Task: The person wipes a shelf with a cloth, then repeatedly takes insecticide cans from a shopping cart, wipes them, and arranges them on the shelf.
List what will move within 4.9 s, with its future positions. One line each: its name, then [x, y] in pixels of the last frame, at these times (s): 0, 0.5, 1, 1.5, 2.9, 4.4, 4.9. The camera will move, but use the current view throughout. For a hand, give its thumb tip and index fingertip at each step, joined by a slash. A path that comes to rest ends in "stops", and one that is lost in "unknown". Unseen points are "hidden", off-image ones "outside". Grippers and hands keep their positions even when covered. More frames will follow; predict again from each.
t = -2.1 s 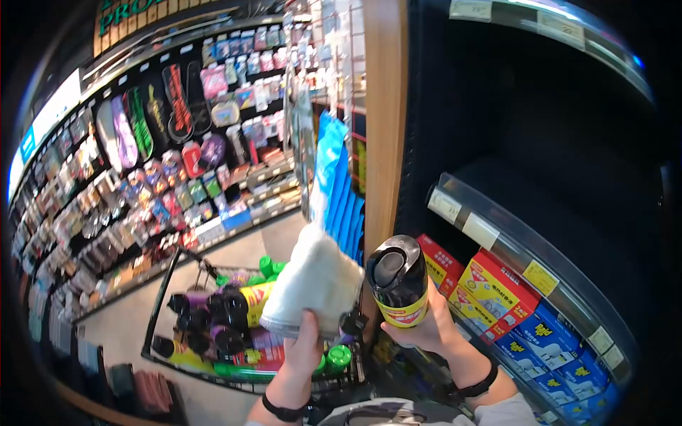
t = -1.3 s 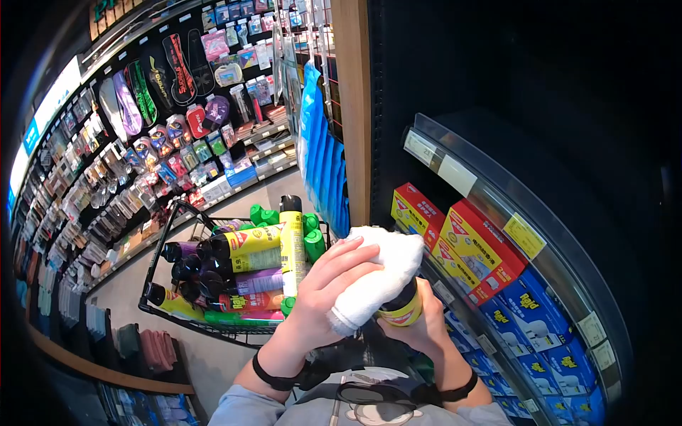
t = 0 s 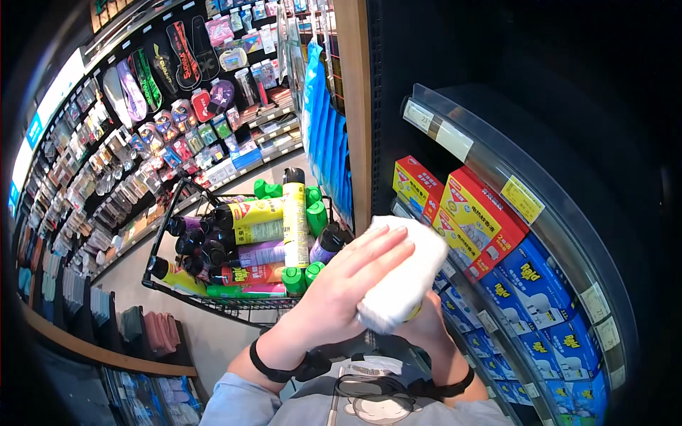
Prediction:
yellow insecticide can with black cap: [413, 309] [411, 287] [390, 285] [402, 298] [395, 246] [402, 262] [412, 261]
white folded cloth: [405, 272] [369, 254] [348, 244] [349, 290] [386, 288] [334, 309] [320, 301]
left hand: [387, 289]/[404, 241] [377, 261]/[392, 244] [326, 240]/[350, 226] [354, 302]/[344, 283] [371, 306]/[399, 293] [313, 282]/[334, 281] [321, 288]/[327, 284]
right hand: [377, 315]/[397, 275] [388, 324]/[398, 279] [388, 308]/[408, 268] [392, 311]/[406, 274] [383, 312]/[404, 273] [382, 290]/[390, 236] [394, 288]/[408, 239]

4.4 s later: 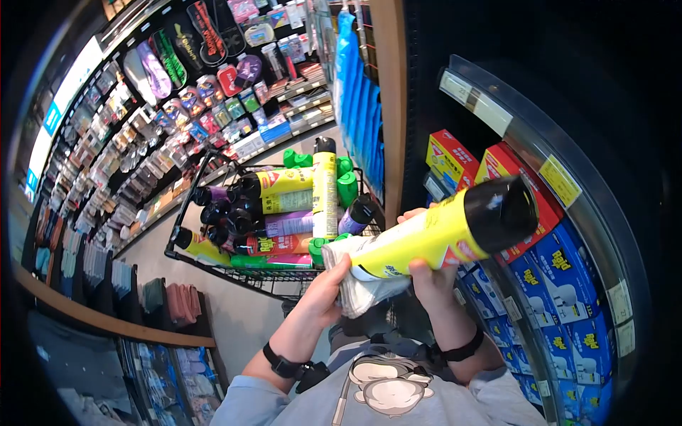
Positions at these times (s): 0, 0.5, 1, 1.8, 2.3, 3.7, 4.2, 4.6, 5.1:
yellow insecticide can with black cap: [439, 234] [450, 235] [409, 225] [361, 225] [336, 193] [214, 165] [230, 179] stops
white folded cloth: [362, 282] [347, 273] [353, 266] [318, 254] [260, 245] [150, 229] [158, 221] [160, 216] [176, 190]
left hand: [342, 253]/[363, 253] [350, 260]/[356, 256] [374, 305]/[356, 241] [331, 278]/[318, 239] [274, 266]/[256, 231] [146, 235]/[147, 233] [156, 228]/[155, 222] [157, 221]/[159, 215] [161, 194]/[179, 186]
right hand: [418, 263]/[426, 207] [430, 262]/[445, 212] [436, 231]/[402, 212] [323, 241]/[328, 209] [316, 172]/[314, 149] [199, 171]/[187, 152] [223, 182]/[207, 175] [229, 177]/[213, 174] [176, 167]/[185, 167]

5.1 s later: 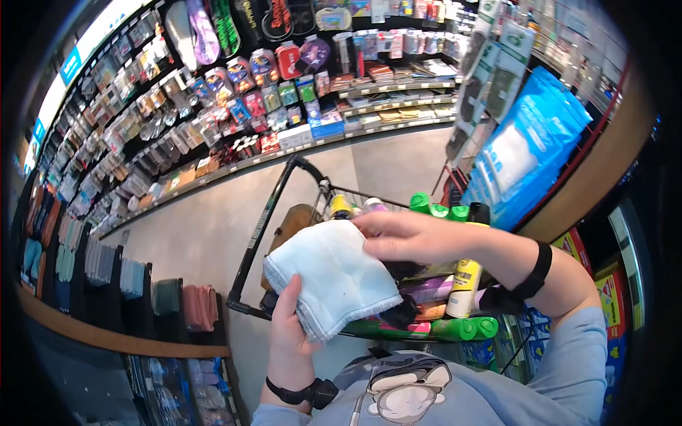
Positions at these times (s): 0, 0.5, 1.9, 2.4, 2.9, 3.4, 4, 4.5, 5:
white folded cloth: [332, 277] [528, 306] hidden [657, 240] [652, 242] hidden hidden hidden [646, 227]
left hand: [291, 274]/[315, 253] [499, 287]/[511, 272] unknown
right hand: [364, 250]/[347, 230] [554, 328]/[560, 315] unknown

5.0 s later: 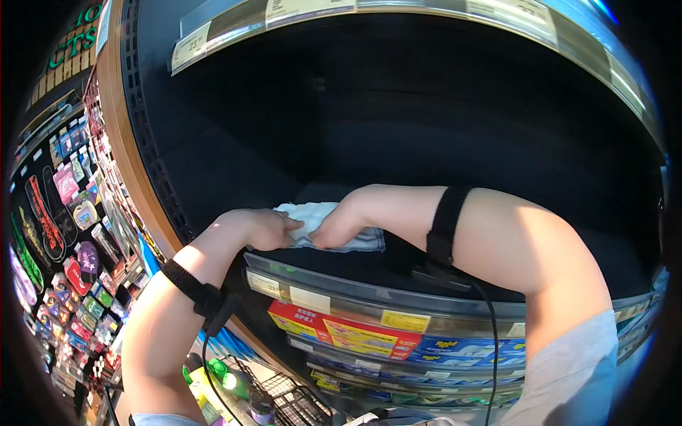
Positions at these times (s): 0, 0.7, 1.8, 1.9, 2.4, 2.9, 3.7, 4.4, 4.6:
white folded cloth: [320, 225] [506, 215] [343, 220] [333, 220] [452, 227] [581, 284] [486, 272] [274, 243] [266, 283]
left hand: [296, 243]/[301, 226] [486, 227]/[497, 214] [303, 248]/[319, 224] [292, 247]/[310, 222] [420, 246]/[433, 221] [570, 298]/[580, 283] [460, 277]/[469, 264] [233, 236]/[245, 226] [218, 263]/[242, 257]
right hand: [315, 246]/[311, 239] [520, 238]/[502, 220] [366, 249]/[341, 236] [354, 248]/[327, 241] [481, 253]/[461, 238] [603, 295]/[595, 293] [520, 289]/[500, 284] [288, 237]/[270, 232] [295, 233]/[274, 218]

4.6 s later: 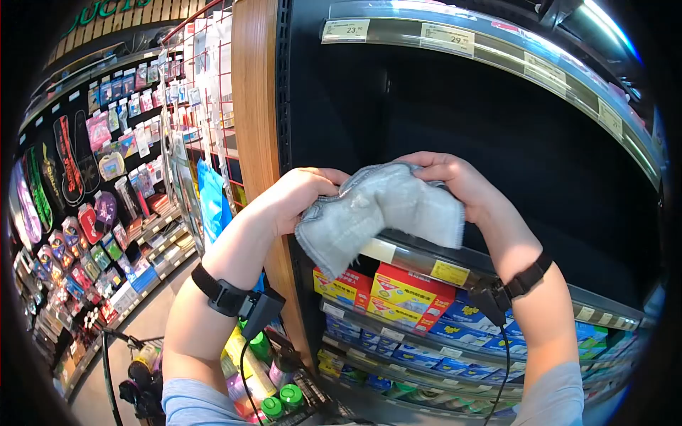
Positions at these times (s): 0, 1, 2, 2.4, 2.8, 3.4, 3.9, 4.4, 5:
white folded cloth: [378, 211] [403, 413] outside outside outside outside outside stops
left hand: [343, 190]/[360, 191] outside/[400, 414] unknown
right hand: [414, 175]/[393, 166] [431, 408]/[419, 400] outside outside outside outside outside outside outside

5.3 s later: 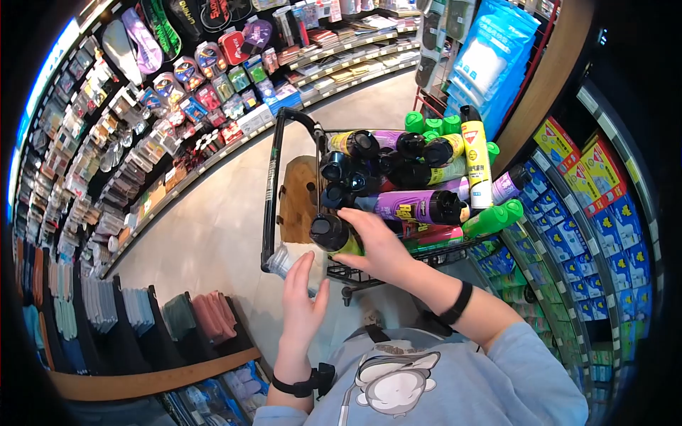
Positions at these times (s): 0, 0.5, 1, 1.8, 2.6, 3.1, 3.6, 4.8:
purple Raid insecticide can: [416, 207] [412, 206] [435, 206] [535, 244] [573, 285] [580, 291] [583, 283] [624, 245]
left hand: [324, 283]/[311, 254] [343, 278]/[341, 256] [410, 244]/[407, 196] [505, 308]/[507, 262] [574, 326]/[592, 271] [588, 323]/[612, 288] [597, 307]/[613, 275] [608, 310]/[610, 260]
right hand: [341, 260]/[345, 212] [426, 223]/[435, 203] [423, 225]/[442, 196] [565, 250]/[555, 220] [591, 268]/[577, 262] [596, 265]/[587, 265] [599, 257]/[587, 258] [635, 259]/[637, 230]

